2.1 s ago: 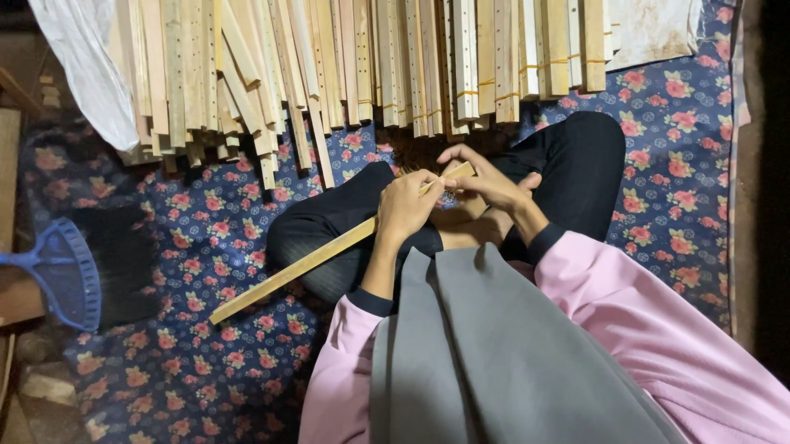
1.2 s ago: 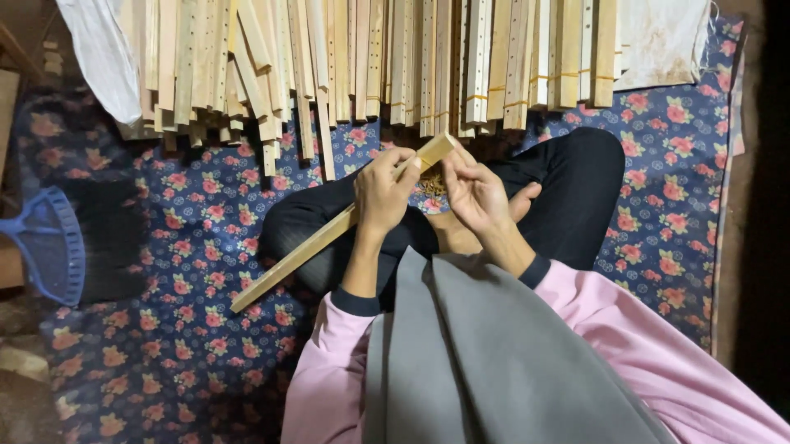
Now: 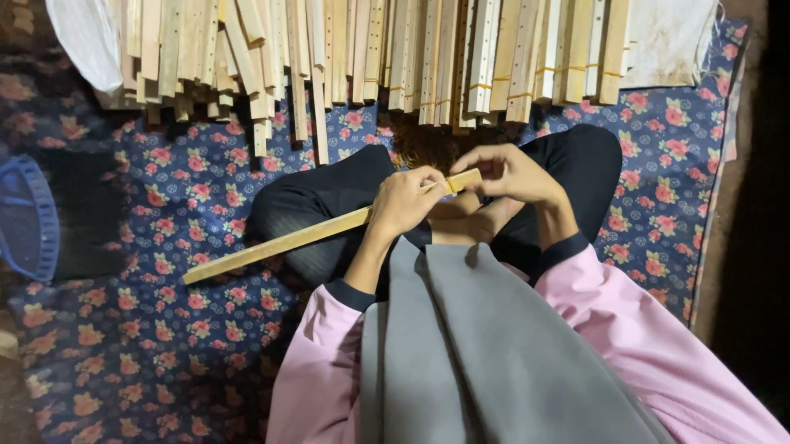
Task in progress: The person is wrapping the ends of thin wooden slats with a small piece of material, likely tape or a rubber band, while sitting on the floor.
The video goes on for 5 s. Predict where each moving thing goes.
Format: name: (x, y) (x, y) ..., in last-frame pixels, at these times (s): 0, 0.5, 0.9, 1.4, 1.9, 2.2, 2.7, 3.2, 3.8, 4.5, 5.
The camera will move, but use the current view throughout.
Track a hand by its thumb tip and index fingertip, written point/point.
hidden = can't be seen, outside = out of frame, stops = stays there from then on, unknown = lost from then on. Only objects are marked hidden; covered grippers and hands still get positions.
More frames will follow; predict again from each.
bundle of pale wooden slats with drilled holes: (333, 227) (312, 234) (283, 188) (362, 103) (375, 161) (370, 191) (356, 224) (356, 225) (357, 229) stops
yellow rubber band: (451, 186) hidden hidden hidden (274, 301) (267, 309) (234, 309) (234, 300) (235, 307) stops
left hand: (442, 189)/(441, 184) (447, 205)/(433, 193) (385, 183)/(355, 163) (381, 119)/(355, 100) (353, 207)/(347, 181) (345, 231)/(345, 211) (449, 159)/(432, 170) (449, 165)/(433, 177) (450, 164)/(437, 179) (448, 175)/(434, 180) (452, 191)/(433, 179)
right hand: (469, 190)/(458, 174) (448, 228)/(448, 212) (426, 231)/(423, 223) (386, 207)/(386, 193) (477, 53)/(503, 18) (463, 89)/(479, 54) (477, 144)/(487, 122) (438, 165)/(438, 163) (444, 165)/(449, 164) (476, 160)/(473, 166) (468, 171)/(464, 172)

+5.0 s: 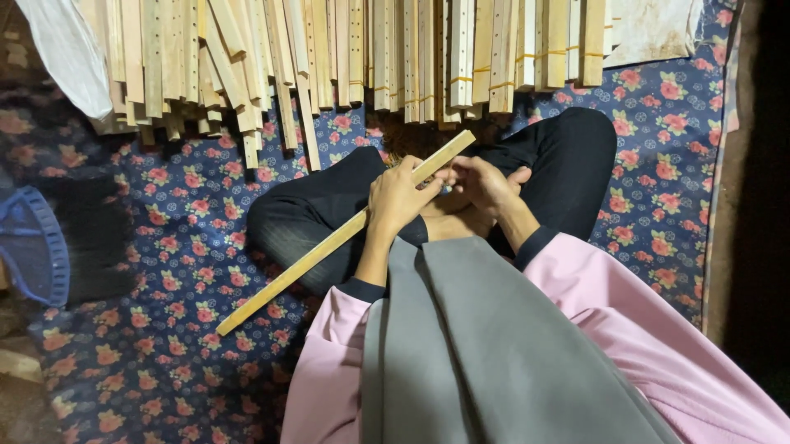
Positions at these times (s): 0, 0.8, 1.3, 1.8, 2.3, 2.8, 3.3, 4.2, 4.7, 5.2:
bundle of pale wooden slats with drilled holes: (346, 233) (348, 235) (348, 225) (348, 233) (342, 240) (338, 246) (333, 246) (289, 212) outside outside
yellow rubber band: (232, 322) (228, 315) (242, 318) (226, 310) (215, 305) (205, 306) (199, 297) hidden hidden outside
yellow rubber band: (447, 180) (458, 161) (456, 157) (454, 165) (461, 180) (459, 190) (460, 197) hidden hidden hidden
left hand: (441, 183)/(422, 173) (442, 173)/(429, 183) (428, 153)/(419, 168) (438, 174)/(428, 185) (447, 189)/(435, 197) (450, 195)/(437, 208) (453, 202)/(441, 212) (447, 233)/(426, 213) (555, 99)/(502, 25) outside
right hand: (457, 161)/(453, 162) (459, 170)/(459, 179) (497, 197)/(490, 197) (494, 150)/(485, 138) (471, 175)/(467, 161) (471, 206)/(459, 186) (466, 211)/(465, 191) (445, 228)/(453, 223) (511, 140)/(539, 104) (583, 5)/outside

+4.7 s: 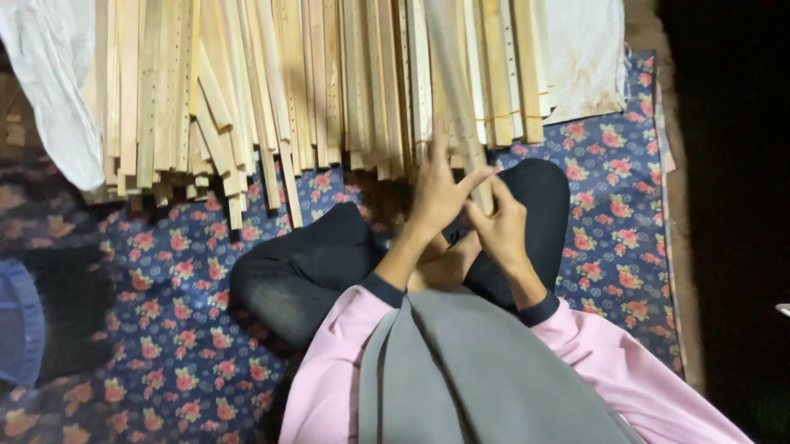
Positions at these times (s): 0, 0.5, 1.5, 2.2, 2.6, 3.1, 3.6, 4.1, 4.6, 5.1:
bundle of pale wooden slats with drilled holes: (457, 92) outside outside (474, 12) stops
yellowish wooden slat: hidden (290, 55) (290, 55) (290, 55) (290, 55) (287, 66) (296, 88) (257, 119) (249, 120) (261, 112)
yellow rubber band: hidden (522, 77) hidden (493, 142) stops
left hand: (492, 170)/(441, 116) (531, 64)/(501, 30) (513, 76)/(493, 47) (306, 178)/(309, 179) (284, 169)/(292, 172) (264, 166)/(275, 168) (280, 165)/(294, 166) (281, 204)/(277, 198) (258, 211)/(264, 206) (262, 206)/(274, 203)
right hand: (463, 204)/(483, 173) (508, 94)/(525, 75) (497, 98)/(507, 77) (304, 191)/(297, 191) (295, 178)/(290, 175) (296, 173)/(307, 165) (283, 188)/(286, 171) (293, 214)/(292, 218) (234, 159)/(249, 160) (257, 179)/(265, 166)

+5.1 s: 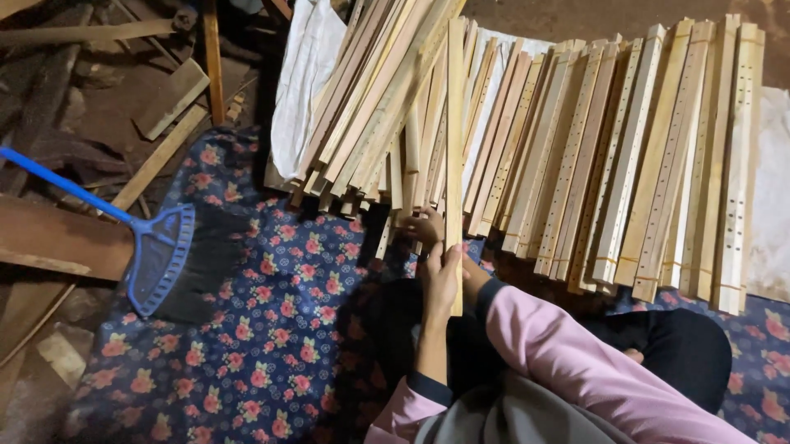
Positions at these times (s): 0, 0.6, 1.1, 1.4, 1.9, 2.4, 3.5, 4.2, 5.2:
yellowish wooden slat: (454, 166) (453, 193) (447, 214) (453, 196) (458, 192) (455, 193) (433, 324) (424, 326) (425, 334)
pinkish wooden slat: (431, 136) (449, 156) (491, 177) (503, 201) (472, 192) (466, 197) (450, 324) (446, 325) (449, 332)
left hand: (458, 246)/(461, 247) (459, 260)/(460, 259) (466, 281)/(464, 277) (473, 274)/(478, 279) (488, 271)/(482, 272) (480, 280)/(479, 283) (425, 356)/(396, 315) (514, 309)/(514, 282) (547, 301)/(520, 305)
right hand: (410, 217)/(418, 209) (464, 240)/(462, 230) (507, 283)/(503, 269) (513, 323)/(508, 302) (496, 336)/(496, 313) (487, 274)/(479, 263) (526, 270)/(528, 265) (512, 279)/(519, 271) (581, 300)/(548, 291)

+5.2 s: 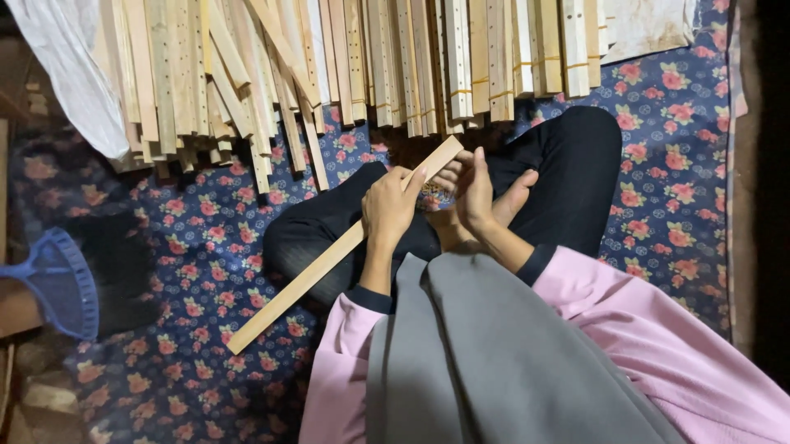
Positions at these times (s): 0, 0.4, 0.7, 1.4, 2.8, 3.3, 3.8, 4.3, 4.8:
yellowish wooden slat: (346, 248) (352, 247) (350, 252) (348, 250) (350, 244) (351, 256) (344, 266) (353, 262) (350, 266)
pinkish wooden slat: (344, 245) (350, 245) (349, 250) (347, 249) (349, 243) (349, 255) (342, 265) (353, 260) (349, 264)
yellow rubber band: hidden hidden hidden (467, 153) (445, 168) (444, 187) (447, 194) (458, 203) (460, 208)
left hand: (427, 172)/(413, 184) (434, 178)/(418, 188) (429, 179)/(417, 190) (427, 182)/(417, 194) (421, 178)/(409, 184) (434, 199)/(423, 202) (442, 209)/(428, 210) (447, 213)/(435, 218) (450, 219)/(437, 218)
right hand: (477, 147)/(448, 151) (424, 173)/(427, 171) (432, 177)/(433, 170) (475, 156)/(476, 139) (489, 198)/(469, 162) (472, 175)/(467, 152) (456, 191)/(452, 172) (469, 219)/(455, 194) (465, 226)/(457, 200)

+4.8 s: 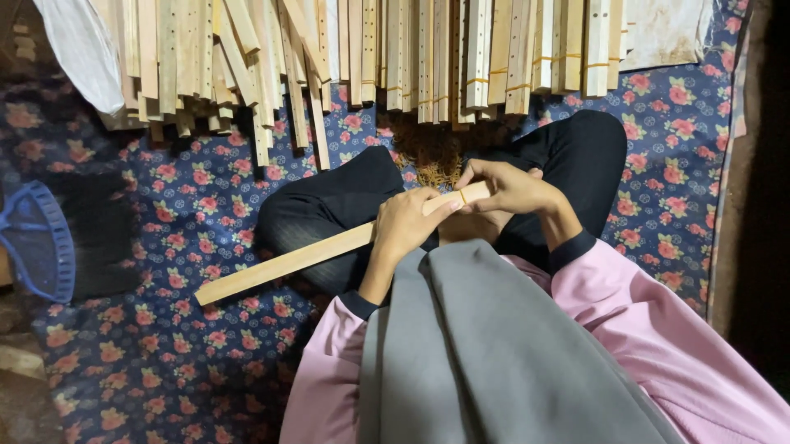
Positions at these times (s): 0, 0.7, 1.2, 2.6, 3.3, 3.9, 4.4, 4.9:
yellowish wooden slat: (344, 245) (300, 195) (356, 79) (359, 214) (363, 220) stops
pinkish wooden slat: (343, 243) (300, 194) (356, 79) (358, 213) (361, 219) stops
yellow rubber band: (463, 197) hidden hidden (263, 325) (257, 314) (252, 318) (251, 310) (260, 315)
yellow rubber band: hidden hidden hidden hidden hidden (458, 167) (483, 130) (453, 138)
left hand: (453, 207)/(438, 205) (435, 181)/(423, 176) (386, 103)/(356, 102) (416, 148)/(405, 148) (429, 152)/(420, 165) (428, 159)/(420, 171) (436, 173)/(426, 182) (422, 159)/(418, 171)
right hand: (465, 216)/(460, 189) (443, 231)/(450, 218) (390, 207)/(399, 195) (447, 93)/(458, 72) (436, 162)/(446, 153) (464, 153)/(454, 151) (488, 139)/(477, 112) (456, 166)/(459, 149)

